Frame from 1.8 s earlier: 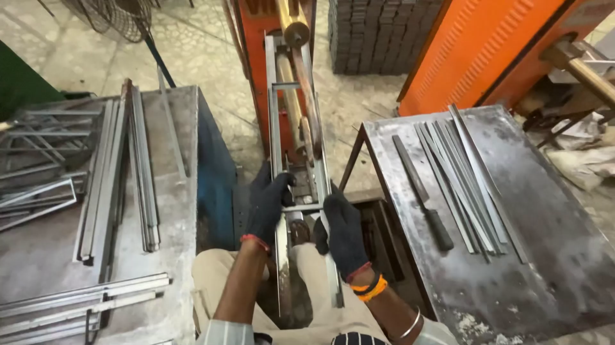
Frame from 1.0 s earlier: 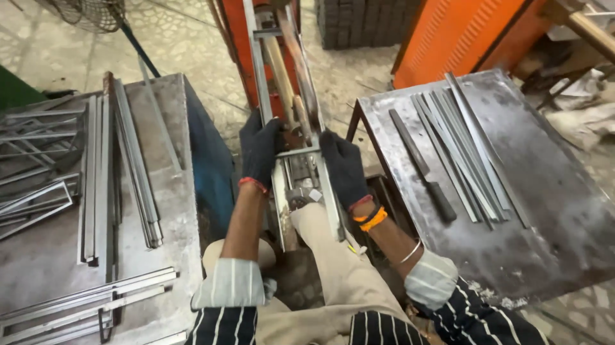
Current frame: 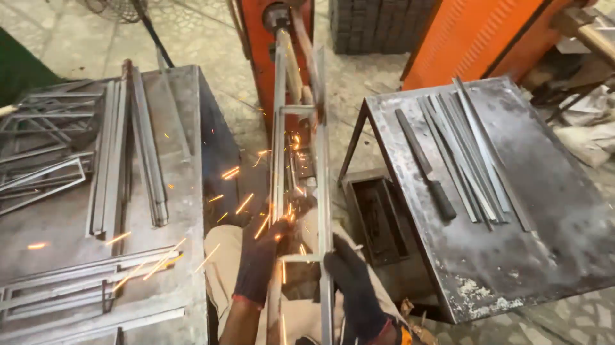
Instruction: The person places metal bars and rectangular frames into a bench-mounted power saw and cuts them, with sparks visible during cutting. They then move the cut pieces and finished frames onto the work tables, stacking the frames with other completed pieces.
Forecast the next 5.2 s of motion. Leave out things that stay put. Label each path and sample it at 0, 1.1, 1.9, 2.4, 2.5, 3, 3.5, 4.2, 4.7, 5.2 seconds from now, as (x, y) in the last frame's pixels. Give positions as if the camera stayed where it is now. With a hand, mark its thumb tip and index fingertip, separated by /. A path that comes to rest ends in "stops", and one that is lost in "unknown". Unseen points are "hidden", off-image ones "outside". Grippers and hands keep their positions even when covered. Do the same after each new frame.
ladder-shaped metal frame: (300, 192) outside hidden hidden hidden hidden hidden hidden hidden hidden
flat metal jig plate with thin rod: hidden (189, 292) (301, 204) (282, 158) (283, 132) (293, 103) (287, 82) (286, 97) (282, 78) (280, 78)
flat file with black handle: (426, 167) (426, 167) (426, 167) (395, 163) (375, 151) (338, 152) (335, 134) (331, 141) (325, 126) (321, 124)
left hand: (284, 222)/(288, 211) outside (302, 186)/(307, 181) (290, 132)/(291, 131) (294, 99)/(298, 117) (305, 82)/(310, 90) (301, 66)/(304, 80) (296, 76)/(297, 86) (294, 56)/(291, 68) (296, 59)/(294, 73)
right hand: (329, 259)/(330, 239) (210, 296)/(220, 310) (389, 174)/(396, 169) (389, 184)/(385, 173) (371, 189)/(369, 169) (331, 184)/(331, 168) (331, 155)/(333, 167) (323, 160)/(326, 170) (320, 141)/(321, 151) (315, 144)/(318, 157)

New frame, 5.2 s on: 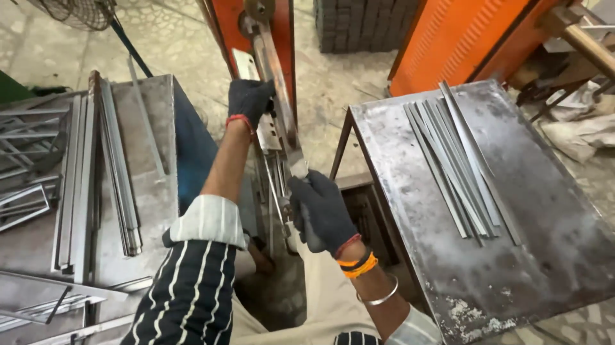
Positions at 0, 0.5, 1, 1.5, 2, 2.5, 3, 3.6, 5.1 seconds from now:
flat metal jig plate with thin rod: (258, 101) (260, 103) (252, 96) (255, 205) (261, 216) (250, 225) (271, 230) (260, 248) (265, 242)
flat file with black handle: (297, 163) (303, 173) (303, 164) (388, 173) (394, 164) stops
long gray metal bar: hidden hidden hidden hidden hidden (115, 162) (115, 162) (115, 162) (126, 159)
left hand: (274, 81)/(273, 95) (278, 87)/(276, 100) (272, 74)/(271, 89) (256, 190)/(238, 175) (248, 199)/(266, 195) (157, 250)/(153, 248) (163, 217)/(143, 208) (194, 225)/(177, 221) (175, 222)/(168, 228)
right hand: (293, 180)/(297, 194) (300, 191)/(301, 207) (299, 180)/(304, 195) (389, 193)/(394, 177) (282, 229)/(273, 228) (252, 240)/(248, 234) (269, 242)/(267, 232) (260, 258)/(258, 253) (266, 255)/(263, 246)

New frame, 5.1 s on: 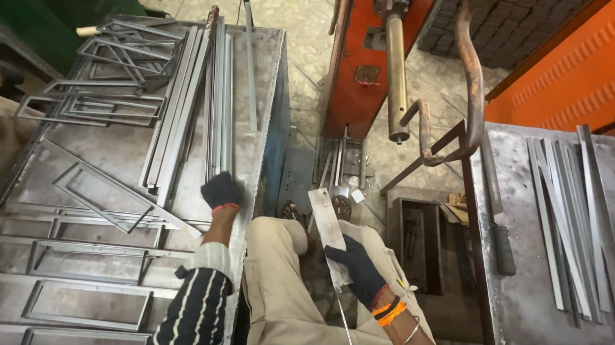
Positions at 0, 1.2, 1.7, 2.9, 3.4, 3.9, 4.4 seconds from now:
flat metal jig plate with thin rod: (330, 237) (299, 209) (329, 156) (271, 204) (283, 206) (301, 195) (326, 208)
metal bar with rectangular frame: (103, 196) (103, 196) (103, 196) (97, 197) (140, 227) (151, 185) (285, 182)
long gray metal bar: (221, 105) (277, 175) (317, 125) (263, 231) (279, 235) (299, 223) (337, 245)
left hand: (237, 180)/(230, 183) (282, 207)/(280, 196) (321, 248)/(320, 232) (164, 206)/(127, 203) (165, 226)/(163, 213) (140, 169)/(142, 146) (265, 146)/(266, 140)
right hand: (328, 251)/(324, 239) (297, 233)/(308, 228) (322, 186)/(333, 171) (307, 229)/(287, 261) (316, 234)/(296, 259) (329, 226)/(303, 254) (349, 270)/(324, 244)

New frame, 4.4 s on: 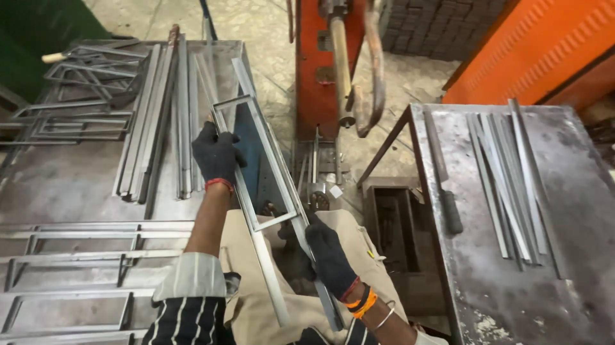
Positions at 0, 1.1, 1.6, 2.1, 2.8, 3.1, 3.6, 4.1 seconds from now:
flat metal jig plate with thin rod: (286, 177) (381, 176) hidden hidden hidden hidden hidden (354, 187)
metal bar with rectangular frame: (252, 165) (361, 167) (355, 165) (357, 128) (358, 80) (355, 114) (339, 179) (321, 183)
long gray metal bar: (285, 192) (373, 191) (369, 190) (373, 159) (373, 120) (373, 142) (357, 207) (343, 206)
left hand: (229, 134)/(230, 129) (337, 178)/(323, 137) (333, 186)/(318, 148) (336, 139)/(342, 140) (334, 91)/(333, 96) (335, 126)/(334, 131) (316, 190)/(317, 197) (303, 195)/(309, 189)
right hand: (310, 226)/(290, 212) (389, 224)/(357, 237) (378, 235)/(365, 250) (380, 186)/(369, 176) (381, 130)/(370, 144) (379, 170)/(371, 168) (347, 253)/(350, 224) (334, 245)/(331, 230)

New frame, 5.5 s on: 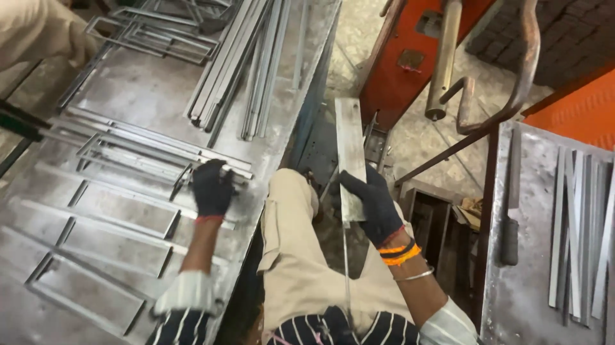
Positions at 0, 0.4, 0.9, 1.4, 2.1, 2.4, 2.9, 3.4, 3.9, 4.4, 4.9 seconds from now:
flat metal jig plate with thin rod: (351, 159) (366, 184) (343, 193) (326, 174) (340, 138) (290, 180) (242, 191) (280, 184) (309, 174) (311, 175) (333, 176)
long gray metal bar: (274, 67) (275, 67) (275, 163) (311, 126) (331, 137) (292, 202) (243, 211) (283, 212) (310, 194) (315, 200) (337, 199)
metal bar with rectangular frame: (125, 208) (125, 208) (125, 208) (125, 208) (125, 208) (125, 208) (125, 208) (126, 202) (139, 200) (216, 109) (299, 161)
left hand: (231, 170)/(225, 162) (260, 135)/(260, 138) (260, 213)/(275, 212) (304, 159)/(312, 160) (310, 142)/(323, 143) (268, 152)/(285, 159) (212, 164)/(234, 168) (181, 201)/(185, 201) (171, 184)/(174, 178) (176, 29)/(184, 34) (268, 91)/(269, 83)
right hand: (343, 178)/(342, 172) (361, 196)/(359, 189) (339, 205)/(335, 199) (325, 189)/(334, 186) (338, 165)/(350, 151) (312, 210)/(312, 191) (285, 215)/(265, 250) (310, 214)/(291, 242) (337, 204)/(313, 229) (337, 214)/(310, 239) (346, 229)/(315, 234)

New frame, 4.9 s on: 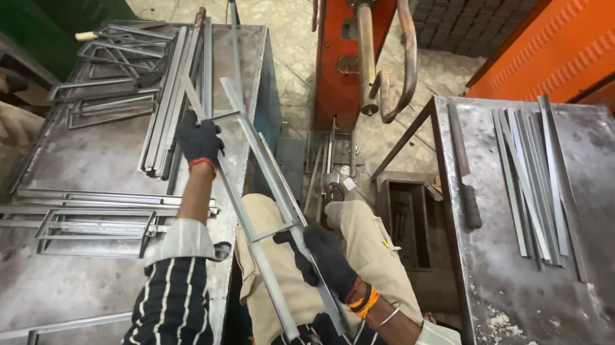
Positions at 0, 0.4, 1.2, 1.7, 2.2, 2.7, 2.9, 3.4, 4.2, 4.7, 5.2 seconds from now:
flat metal jig plate with thin rod: (283, 182) (305, 170) (402, 168) (400, 165) hidden hidden hidden (414, 89) (378, 133) (354, 162) (250, 286)
long gray metal bar: (283, 201) (301, 194) (390, 197) (391, 178) (398, 138) (399, 129) (395, 100) (403, 112) (383, 194) (344, 181) (157, 259)
metal bar with rectangular frame: (250, 177) (276, 179) (379, 164) (379, 145) (391, 95) (390, 87) (391, 53) (396, 68) (367, 167) (327, 154) (125, 273)
left hand: (207, 121)/(207, 113) (237, 117)/(239, 110) (349, 169)/(340, 129) (352, 161)/(349, 128) (359, 127)/(363, 118) (357, 127)/(360, 124) (356, 92)/(359, 89) (365, 98)/(368, 100) (339, 201)/(345, 193) (307, 183)/(309, 174) (139, 284)/(137, 287)
right hand: (306, 227)/(282, 241) (325, 218)/(314, 225) (398, 232)/(382, 253) (398, 221)/(383, 201) (400, 171)/(389, 184) (406, 158)/(400, 141) (400, 120)/(392, 116) (411, 139)/(401, 143) (379, 252)/(381, 226) (337, 196)/(337, 209) (264, 291)/(288, 303)

